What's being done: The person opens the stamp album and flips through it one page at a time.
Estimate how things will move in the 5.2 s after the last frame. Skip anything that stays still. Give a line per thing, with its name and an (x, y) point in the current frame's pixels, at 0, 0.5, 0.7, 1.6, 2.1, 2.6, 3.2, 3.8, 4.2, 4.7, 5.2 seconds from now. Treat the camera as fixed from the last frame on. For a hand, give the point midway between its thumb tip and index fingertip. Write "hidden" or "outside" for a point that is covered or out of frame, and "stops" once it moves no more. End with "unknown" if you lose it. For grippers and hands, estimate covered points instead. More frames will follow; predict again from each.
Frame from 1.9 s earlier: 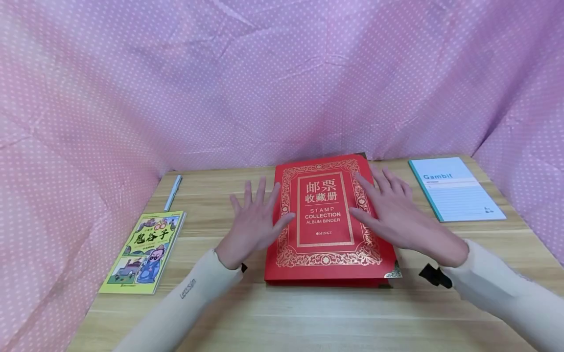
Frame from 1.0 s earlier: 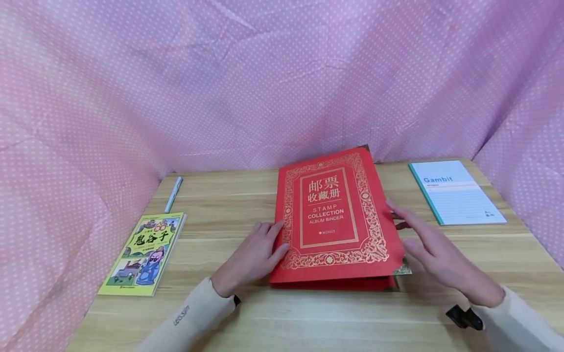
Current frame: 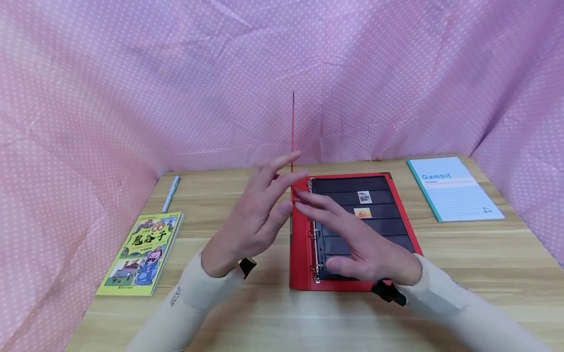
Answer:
red stamp album: (333, 225) (306, 222) (299, 225) (305, 225) (307, 221) stops
left hand: (300, 187) (209, 196) (190, 213) (213, 251) (222, 251) stops
right hand: (311, 233) (349, 236) (379, 243) (393, 238) (392, 233) (391, 235) (391, 233) (384, 216) (388, 198) (378, 189) (340, 196)

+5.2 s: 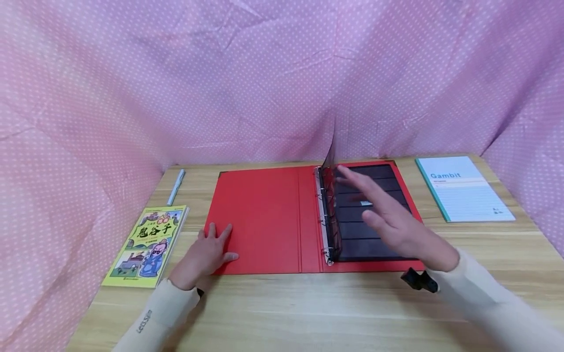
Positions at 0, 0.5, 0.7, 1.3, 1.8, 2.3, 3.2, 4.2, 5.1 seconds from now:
left hand: (229, 245) (225, 216) (245, 209) (268, 230) (264, 230) (252, 233) (244, 236) stops
right hand: (350, 193) (319, 240) (319, 242) (327, 213) (320, 212) (308, 218) (379, 213) (402, 219) (399, 220)

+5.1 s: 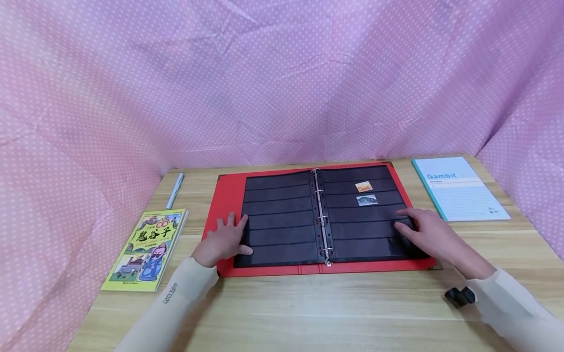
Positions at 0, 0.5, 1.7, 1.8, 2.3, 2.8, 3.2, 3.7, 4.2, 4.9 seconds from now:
right hand: (396, 220) (394, 215) (391, 180) (389, 178) (374, 178) (339, 197) (323, 219) (318, 235) (316, 237) (327, 224)

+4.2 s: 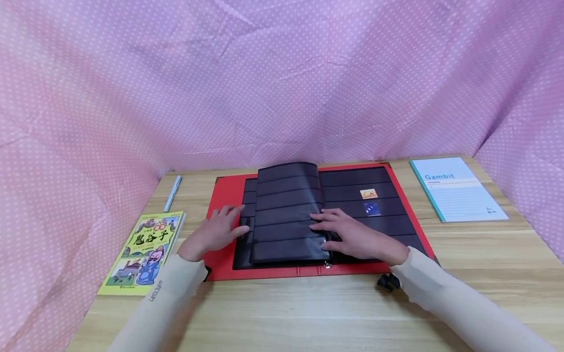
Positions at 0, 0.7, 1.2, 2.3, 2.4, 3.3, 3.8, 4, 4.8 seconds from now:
left hand: (244, 221) (259, 233) (256, 233) (243, 239) stops
right hand: (314, 239) (325, 226) (323, 226) (309, 232) (308, 234) (387, 221) (399, 226) (397, 226) (388, 225)

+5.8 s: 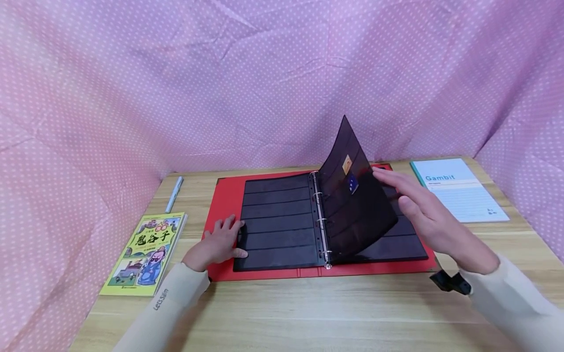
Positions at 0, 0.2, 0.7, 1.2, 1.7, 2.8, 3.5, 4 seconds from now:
right hand: (385, 186) (376, 182) (359, 186) (332, 213) (322, 237) (321, 231) stops

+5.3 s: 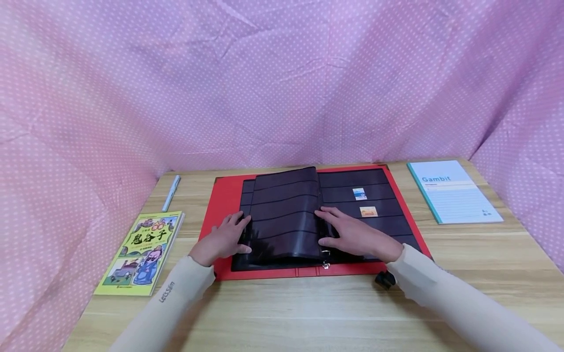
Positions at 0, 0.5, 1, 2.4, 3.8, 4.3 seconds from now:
left hand: (247, 237) (237, 243) stops
right hand: (314, 228) (311, 233) (345, 219) (388, 229) (387, 221) (387, 212)

